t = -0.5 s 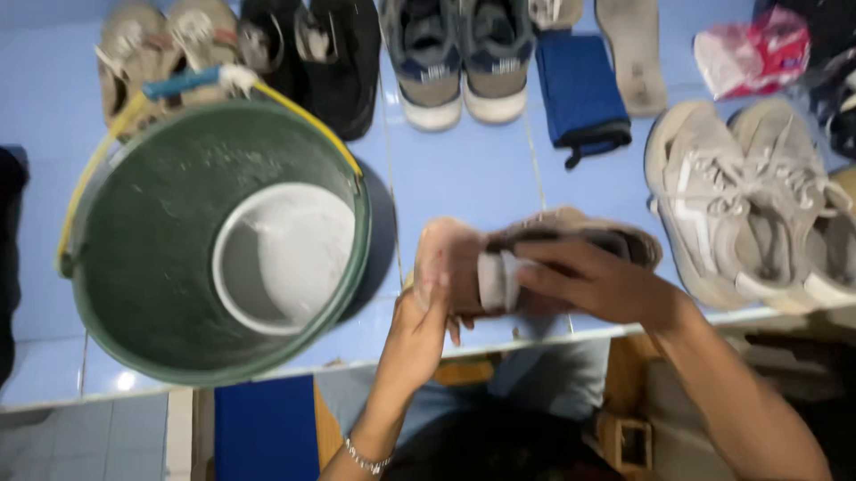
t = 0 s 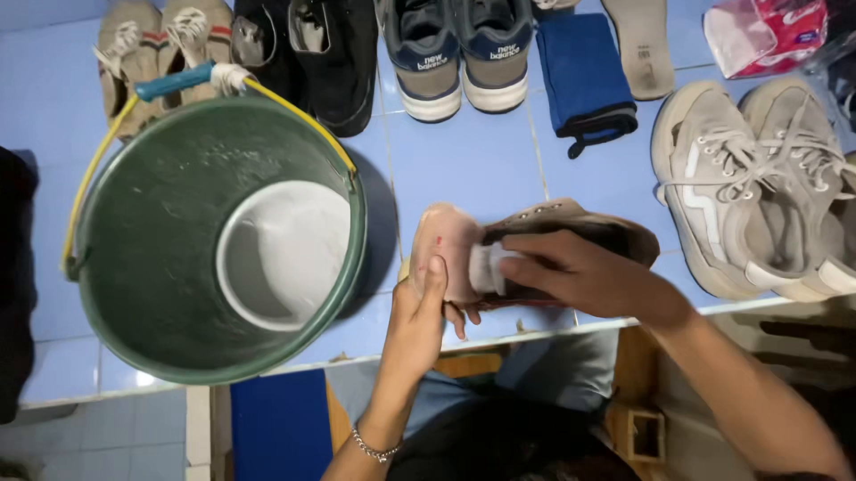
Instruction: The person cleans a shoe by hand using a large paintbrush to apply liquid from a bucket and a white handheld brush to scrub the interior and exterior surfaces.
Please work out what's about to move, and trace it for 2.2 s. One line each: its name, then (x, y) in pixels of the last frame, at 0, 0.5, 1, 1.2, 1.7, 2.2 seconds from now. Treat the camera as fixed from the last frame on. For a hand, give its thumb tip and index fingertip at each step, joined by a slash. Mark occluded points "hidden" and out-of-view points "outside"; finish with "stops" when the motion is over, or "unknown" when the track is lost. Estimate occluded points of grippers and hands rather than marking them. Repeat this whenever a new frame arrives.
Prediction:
tan shoe with pink tongue lining: (528, 254) (528, 260) (531, 262) (534, 260) (516, 263) (513, 268)
white handheld scrub brush: (490, 269) (487, 269) (493, 273) (490, 273) (483, 278) (482, 287)
left hand: (437, 261)/(473, 304) (424, 268)/(448, 245) (444, 278)/(458, 307) (453, 278)/(456, 264) (423, 266)/(417, 306) (417, 269)/(428, 302)
right hand: (513, 279)/(503, 294) (503, 276)/(480, 272) (506, 278)/(525, 301) (506, 279)/(526, 302) (502, 288)/(518, 308) (508, 296)/(502, 301)

